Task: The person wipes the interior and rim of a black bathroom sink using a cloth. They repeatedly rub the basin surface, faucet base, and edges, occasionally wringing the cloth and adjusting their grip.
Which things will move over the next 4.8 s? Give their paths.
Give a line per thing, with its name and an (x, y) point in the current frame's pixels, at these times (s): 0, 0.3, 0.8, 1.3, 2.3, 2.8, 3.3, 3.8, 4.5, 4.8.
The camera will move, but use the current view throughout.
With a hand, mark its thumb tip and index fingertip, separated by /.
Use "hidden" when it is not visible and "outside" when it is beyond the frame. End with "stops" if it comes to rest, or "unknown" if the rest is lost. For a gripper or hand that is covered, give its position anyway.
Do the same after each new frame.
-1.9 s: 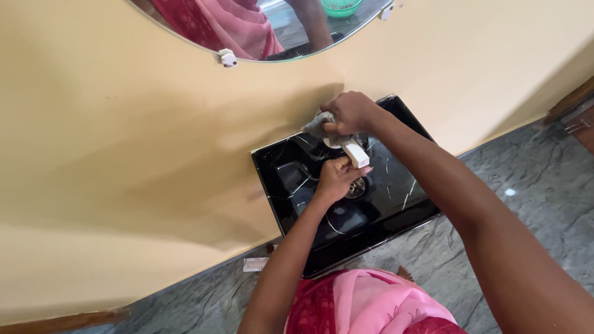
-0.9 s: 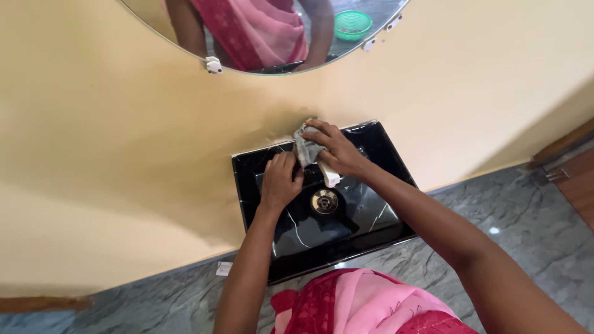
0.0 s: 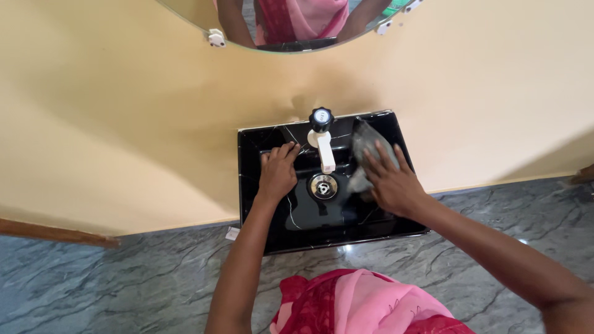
grey cleaning cloth: (369, 154) (346, 178) (290, 213) (361, 176) (378, 216) (355, 204) (378, 199) (398, 222) (387, 150) (392, 140)
left hand: (291, 165)/(298, 146) (291, 163)/(297, 144) (295, 165)/(299, 147) (292, 164)/(296, 150) (338, 228)/(335, 193) (337, 216)/(344, 208) (361, 201)/(344, 201) (348, 221)/(350, 203) (383, 186)/(374, 154) (381, 181)/(372, 147)
right hand: (370, 188)/(363, 160) (337, 213)/(339, 179) (286, 234)/(276, 217) (341, 210)/(348, 177) (389, 217)/(377, 202) (388, 201)/(380, 185) (378, 200)/(379, 189) (424, 241)/(420, 220) (385, 169)/(383, 149) (382, 162)/(378, 142)

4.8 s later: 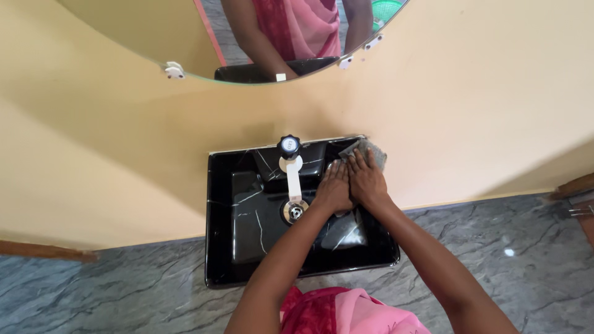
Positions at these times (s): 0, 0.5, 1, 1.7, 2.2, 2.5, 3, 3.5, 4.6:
grey cleaning cloth: (364, 160) (344, 229) (332, 203) (280, 212) (265, 202) (322, 201) (315, 226) (247, 189) (351, 234)
left hand: (353, 201)/(345, 166) (323, 259)/(331, 240) (320, 225)/(315, 197) (280, 252)/(270, 236) (283, 246)/(272, 224) (332, 241)/(325, 224) (315, 260)/(293, 265) (249, 227)/(245, 210) (361, 293)/(342, 261)
right hand: (353, 183)/(349, 161) (336, 258)/(334, 236) (323, 226)/(319, 194) (277, 246)/(261, 214) (273, 225)/(257, 201) (333, 222)/(318, 195) (315, 258)/(306, 238) (244, 205)/(240, 183) (352, 250)/(355, 243)

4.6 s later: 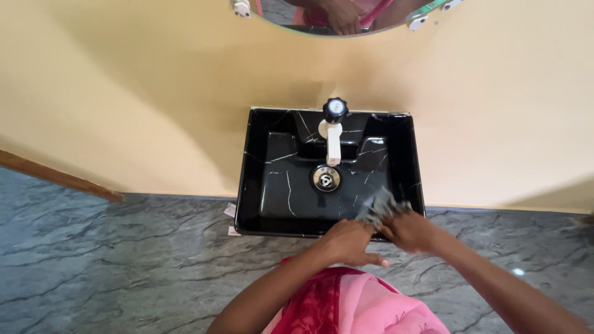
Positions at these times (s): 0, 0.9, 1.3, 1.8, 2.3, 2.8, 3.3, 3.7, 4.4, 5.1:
grey cleaning cloth: (381, 210) (391, 163) (395, 130) (410, 198) (390, 228) (265, 221) (327, 222) (371, 223) (254, 223) (298, 173)
left hand: (385, 266)/(367, 235) (416, 207)/(392, 164) (398, 174)/(378, 141) (387, 227)/(380, 229) (349, 266)/(357, 243) (258, 251)/(249, 228) (325, 236)/(324, 231) (372, 234)/(370, 228) (243, 247)/(243, 216) (291, 158)/(295, 148)
right hand: (378, 226)/(381, 220) (395, 177)/(387, 159) (391, 142)/(388, 124) (407, 222)/(402, 213) (384, 241)/(386, 226) (259, 229)/(265, 223) (337, 243)/(345, 229) (380, 242)/(384, 223) (253, 253)/(240, 222) (323, 222)/(326, 220)

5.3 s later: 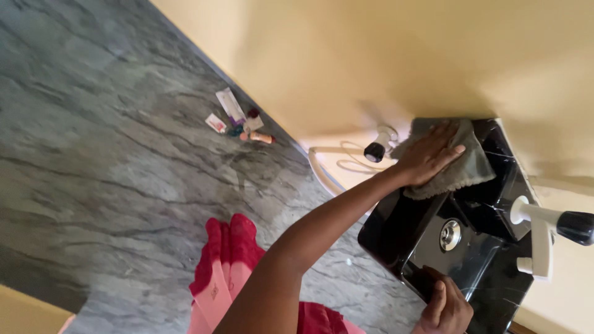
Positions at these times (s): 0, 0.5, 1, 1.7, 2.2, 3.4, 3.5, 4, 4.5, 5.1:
grey cleaning cloth: (445, 158) (385, 263) (463, 157) (387, 221) (402, 294) (376, 255) (357, 241) (430, 309) (438, 324) (333, 248)
left hand: (456, 151)/(451, 126) (397, 273)/(389, 229) (491, 159)/(501, 126) (388, 230)/(386, 194) (436, 328)/(419, 292) (354, 256)/(355, 245) (343, 250)/(347, 235) (402, 309)/(417, 300) (398, 308)/(410, 302) (319, 249)/(326, 237)
right hand: (438, 284)/(437, 267) (454, 293)/(433, 284) (459, 290)/(438, 282) (465, 278)/(445, 262) (433, 333)/(439, 333) (359, 258)/(367, 254) (345, 249)/(353, 242) (418, 309)/(430, 302) (427, 326)/(432, 322) (333, 263)/(328, 243)

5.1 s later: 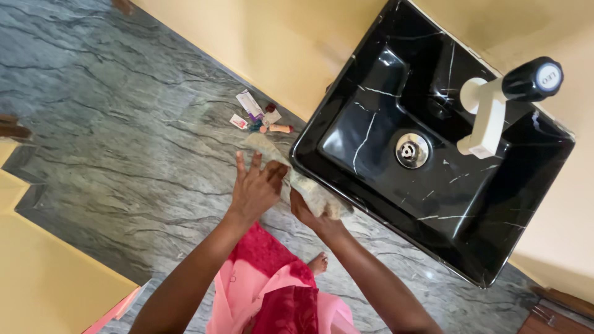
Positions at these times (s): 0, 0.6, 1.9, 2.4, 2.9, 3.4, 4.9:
grey cleaning cloth: (293, 178) (434, 264) (369, 228) (443, 264) (316, 174) (372, 210) (338, 161)
left hand: (279, 179)/(284, 169) (400, 264)/(416, 254) (352, 233)/(359, 226) (389, 249)/(417, 256) (292, 178)/(302, 163) (349, 210)/(355, 193) (322, 163)/(317, 122)
right hand: (295, 192)/(289, 175) (425, 269)/(424, 259) (372, 233)/(373, 224) (423, 263)/(449, 262) (304, 174)/(314, 160) (359, 220)/(374, 206) (325, 170)/(324, 161)

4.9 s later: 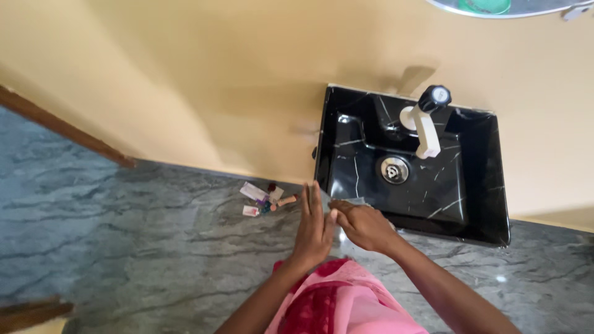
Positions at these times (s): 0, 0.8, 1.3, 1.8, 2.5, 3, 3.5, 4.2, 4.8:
grey cleaning cloth: (343, 203) (334, 133) (324, 155) (316, 194) (326, 125) (326, 132) (314, 184) (325, 127) (324, 125)
left hand: (332, 211)/(313, 183) (333, 102)/(319, 94) (323, 145)/(309, 128) (315, 195)/(302, 186) (324, 110)/(311, 111) (322, 127)/(307, 109) (311, 193)/(298, 180) (324, 118)/(310, 114) (322, 124)/(306, 113)
right hand: (337, 215)/(333, 207) (331, 133)/(330, 118) (331, 180)/(329, 153) (325, 211)/(320, 197) (326, 156)/(326, 123) (326, 163)/(326, 134) (325, 207)/(325, 208) (321, 157)/(325, 132) (328, 153)/(325, 131)

